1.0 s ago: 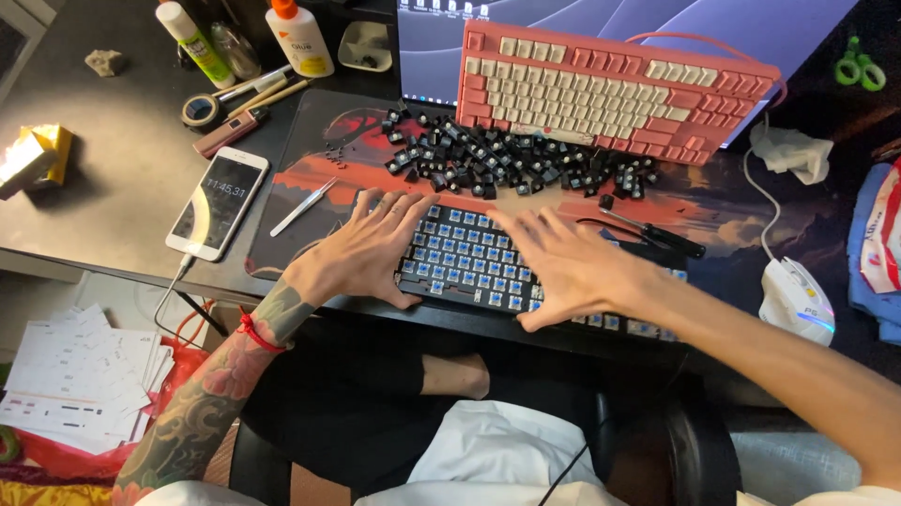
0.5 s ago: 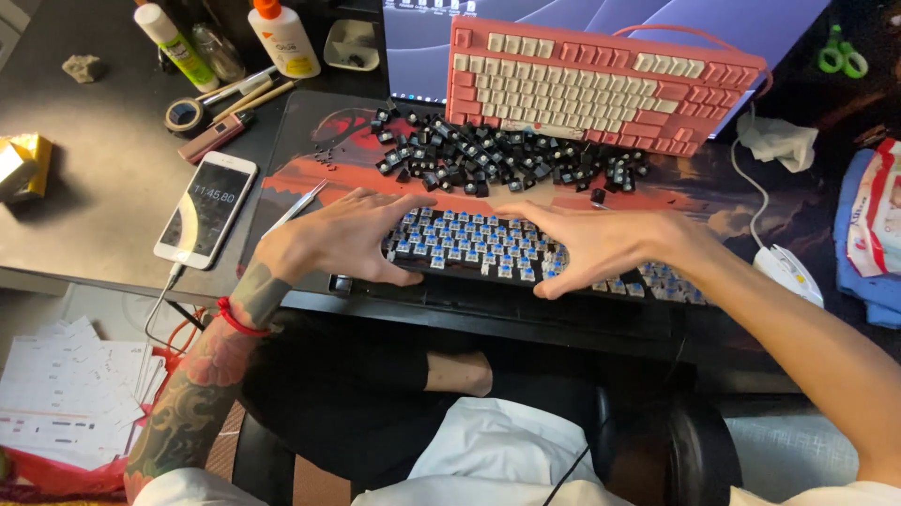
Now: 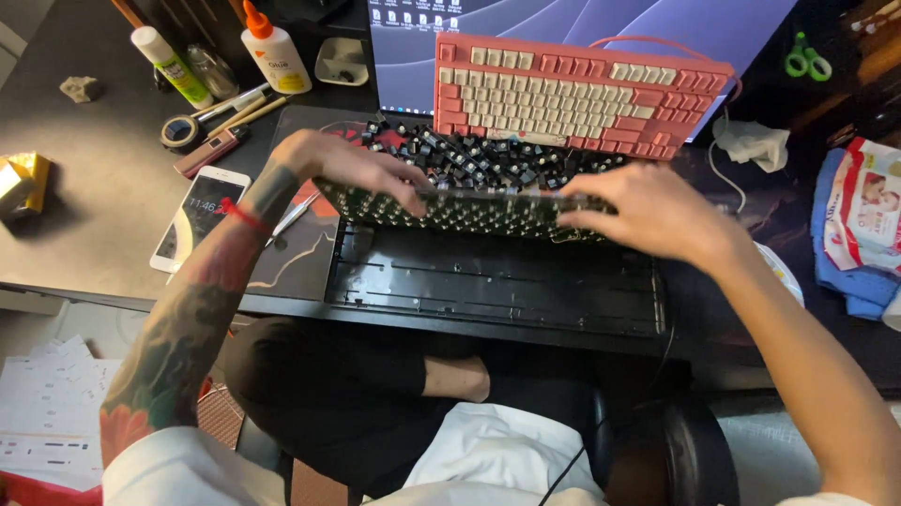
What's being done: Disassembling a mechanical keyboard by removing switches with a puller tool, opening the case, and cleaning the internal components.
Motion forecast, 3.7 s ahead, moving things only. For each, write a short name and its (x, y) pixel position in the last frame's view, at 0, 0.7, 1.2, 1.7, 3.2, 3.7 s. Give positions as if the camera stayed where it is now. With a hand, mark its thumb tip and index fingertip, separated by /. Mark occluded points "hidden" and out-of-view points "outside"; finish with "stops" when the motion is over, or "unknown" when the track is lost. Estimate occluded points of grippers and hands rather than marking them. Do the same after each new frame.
keyboard circuit board with blue switches: (507, 215) (500, 194) stops
green fluffy duster with white handle: hidden outside outside outside (788, 243) (709, 326)
left hand: (432, 211)/(433, 187) (385, 152)/(396, 145) (372, 147)/(377, 106) (356, 281)/(324, 242) (381, 327)/(330, 254) (377, 327)/(334, 260)
right hand: (565, 229)/(565, 213) (579, 149)/(588, 129) outside outside outside (738, 380)/(805, 350)

